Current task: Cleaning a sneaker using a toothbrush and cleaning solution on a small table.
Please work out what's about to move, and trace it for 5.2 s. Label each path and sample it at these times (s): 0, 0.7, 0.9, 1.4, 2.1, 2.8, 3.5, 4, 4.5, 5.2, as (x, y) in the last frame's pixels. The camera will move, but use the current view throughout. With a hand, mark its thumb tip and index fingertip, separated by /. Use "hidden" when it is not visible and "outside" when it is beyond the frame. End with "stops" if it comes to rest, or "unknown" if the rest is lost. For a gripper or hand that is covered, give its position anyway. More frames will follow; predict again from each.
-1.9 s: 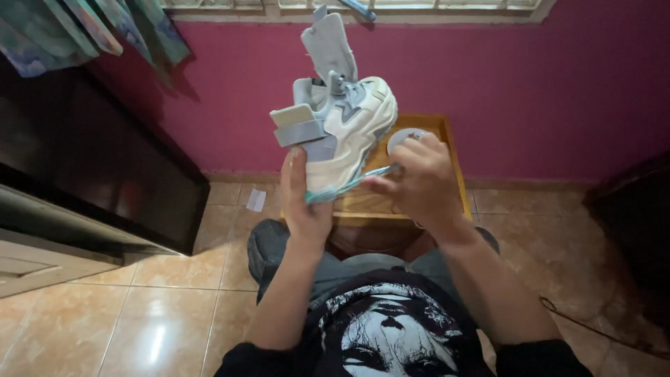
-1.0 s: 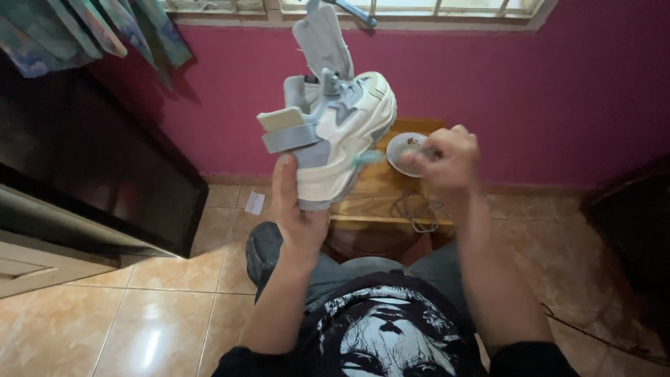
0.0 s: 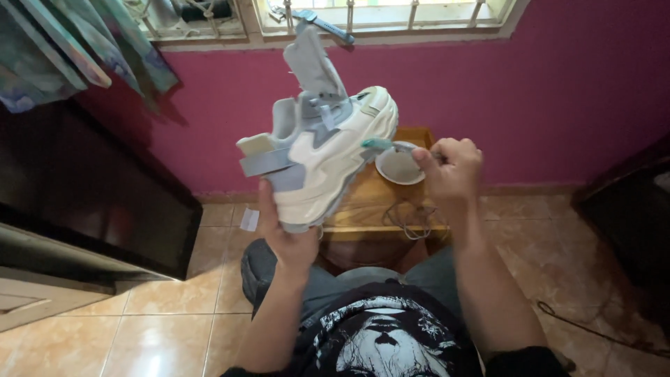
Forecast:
white and grey-blue sneaker: (321, 152) (330, 154) (323, 154) (310, 149) (319, 152) (308, 151) (318, 151) (317, 154) (307, 153) (309, 152)
teal toothbrush: (406, 148) (368, 188) (349, 198) (367, 181) (334, 203) (408, 148) (340, 208) (358, 189) (352, 186) (389, 167)
left hand: (317, 211)/(260, 184) (327, 195)/(296, 171) (324, 193)/(298, 170) (307, 196)/(268, 172) (305, 225)/(237, 190) (296, 215)/(226, 196) (309, 203)/(259, 190) (315, 198)/(276, 182) (309, 192)/(284, 174) (299, 201)/(254, 192)
right hand: (411, 153)/(432, 167) (379, 193)/(398, 200) (359, 200)/(383, 203) (377, 190)/(401, 190) (347, 202)/(373, 189) (417, 155)/(448, 144) (355, 212)/(392, 195) (371, 196)/(408, 191) (368, 188)/(404, 189) (403, 175)/(417, 178)

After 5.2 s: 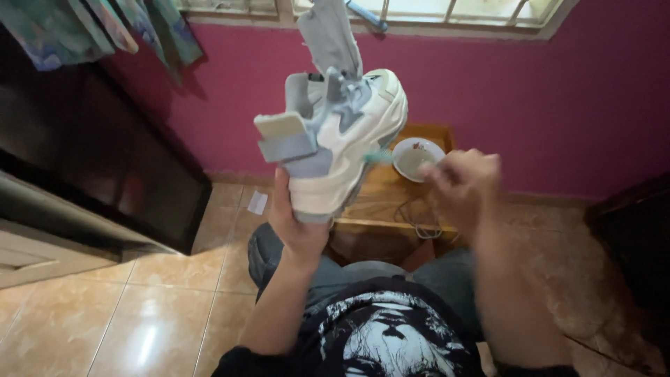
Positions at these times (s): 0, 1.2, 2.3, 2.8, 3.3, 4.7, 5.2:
white and grey-blue sneaker: (335, 139) (335, 150) (337, 147) (332, 148) (343, 152) (345, 154) (348, 153)
teal toothbrush: (410, 163) (419, 172) (416, 172) (406, 168) (388, 181) (382, 183) (379, 188)
left hand: (318, 188)/(276, 174) (317, 224)/(247, 186) (320, 204)/(253, 179) (315, 208)/(248, 182) (324, 222)/(258, 184) (328, 204)/(279, 201) (322, 219)/(273, 200)
right hand: (425, 173)/(438, 177) (437, 176)/(457, 203) (436, 184)/(472, 192) (416, 172)/(445, 179) (406, 190)/(433, 202) (398, 192)/(427, 204) (404, 192)/(432, 205)

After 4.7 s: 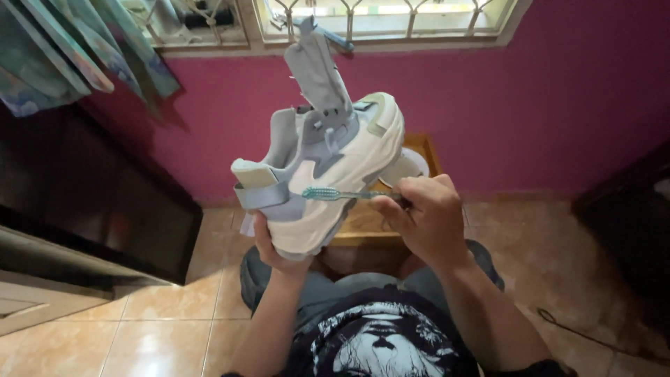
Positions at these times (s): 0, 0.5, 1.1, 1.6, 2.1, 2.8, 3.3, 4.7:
white and grey-blue sneaker: (321, 170) (325, 169) (316, 173) (305, 171) (299, 173) (301, 178) (296, 169) (267, 199)
teal toothbrush: (358, 195) (356, 200) (379, 180) (367, 208) (408, 181) (445, 152) (388, 184) (416, 131)
left hand: (310, 220)/(259, 221) (305, 235)/(254, 221) (306, 235)/(243, 215) (303, 257)/(231, 221) (295, 243)/(219, 215) (292, 243)/(223, 215) (298, 233)/(227, 208) (271, 227)/(278, 174)
right hand: (373, 202)/(404, 211) (380, 202)/(409, 212) (394, 186)/(417, 210) (390, 209)/(413, 225) (435, 184)/(453, 195) (469, 160)/(490, 180) (401, 189)/(425, 203) (350, 193)/(357, 163)

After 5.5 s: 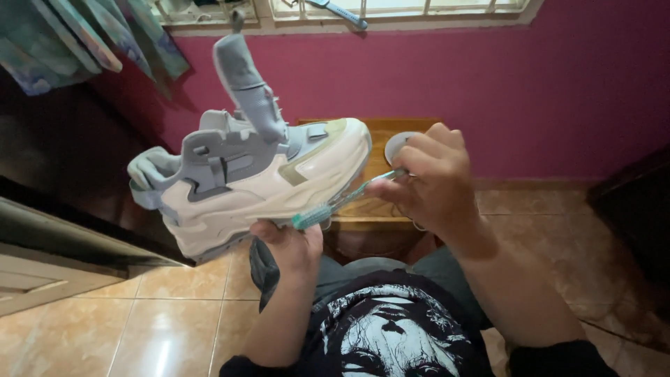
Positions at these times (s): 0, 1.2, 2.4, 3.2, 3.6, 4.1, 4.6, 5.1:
white and grey-blue sneaker: (256, 185) (264, 187) (260, 202) (274, 199) (283, 193) (290, 186) (296, 184) (297, 184)
teal toothbrush: (352, 195) (399, 143) (383, 171) (380, 159) (396, 135) (396, 133) (399, 139) (386, 153)
left hand: (254, 226)/(261, 162) (270, 223)/(265, 174) (281, 232)/(294, 211) (317, 225)/(292, 207) (317, 222)/(302, 207) (316, 225)/(307, 203) (326, 226)/(300, 183) (329, 220)/(300, 185)
right hand: (365, 188)/(405, 178) (416, 142)/(430, 155) (400, 162)/(424, 177) (393, 149)/(434, 150) (409, 132)/(449, 118) (407, 129)/(448, 114) (413, 139)/(450, 128) (395, 153)/(434, 144)

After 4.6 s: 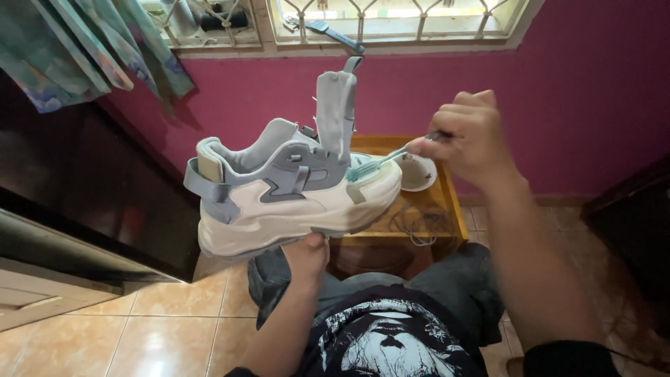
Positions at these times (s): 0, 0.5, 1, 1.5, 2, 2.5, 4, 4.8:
white and grey-blue sneaker: (296, 197) (297, 197) (280, 195) (269, 190) (270, 188) (276, 187) (363, 197) (375, 219)
teal toothbrush: (395, 154) (383, 167) (380, 165) (351, 209) (375, 184) (392, 171) (374, 152) (399, 136)
left hand: (324, 237)/(300, 196) (328, 233)/(300, 198) (297, 225)/(289, 188) (253, 231)/(263, 181) (243, 223)/(262, 169) (255, 223)/(270, 171) (379, 240)/(316, 185) (354, 257)/(348, 192)
right hand: (408, 153)/(444, 143) (391, 167)/(428, 158) (395, 162)/(425, 166) (365, 206)/(398, 203) (388, 181)/(416, 187) (407, 165)/(417, 186) (382, 152)/(427, 145) (417, 131)/(443, 106)

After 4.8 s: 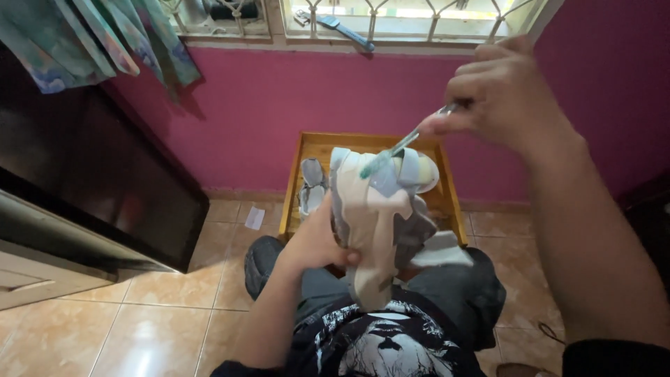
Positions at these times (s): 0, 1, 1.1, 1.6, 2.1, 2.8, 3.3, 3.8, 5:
white and grey-blue sneaker: (379, 220) (388, 229) (380, 225) (374, 225) (375, 225) (372, 216) (377, 226) (371, 223) (364, 226)
teal toothbrush: (408, 138) (377, 188) (385, 145) (384, 127) (378, 143) (382, 138) (381, 133) (381, 160) (407, 141)
left hand: (357, 257)/(354, 191) (362, 272)/(358, 208) (358, 262)/(360, 200) (357, 256)/(352, 200) (360, 260)/(353, 198) (361, 258)/(345, 177) (359, 263)/(349, 180) (348, 259)/(347, 188) (342, 264)/(347, 197)
right hand: (426, 134)/(454, 110) (392, 183)/(419, 146) (392, 142)/(426, 127) (395, 122)/(432, 113) (388, 131)/(423, 131) (394, 135)/(421, 132) (394, 125)/(434, 130) (390, 158)/(428, 147) (419, 135)/(459, 125)

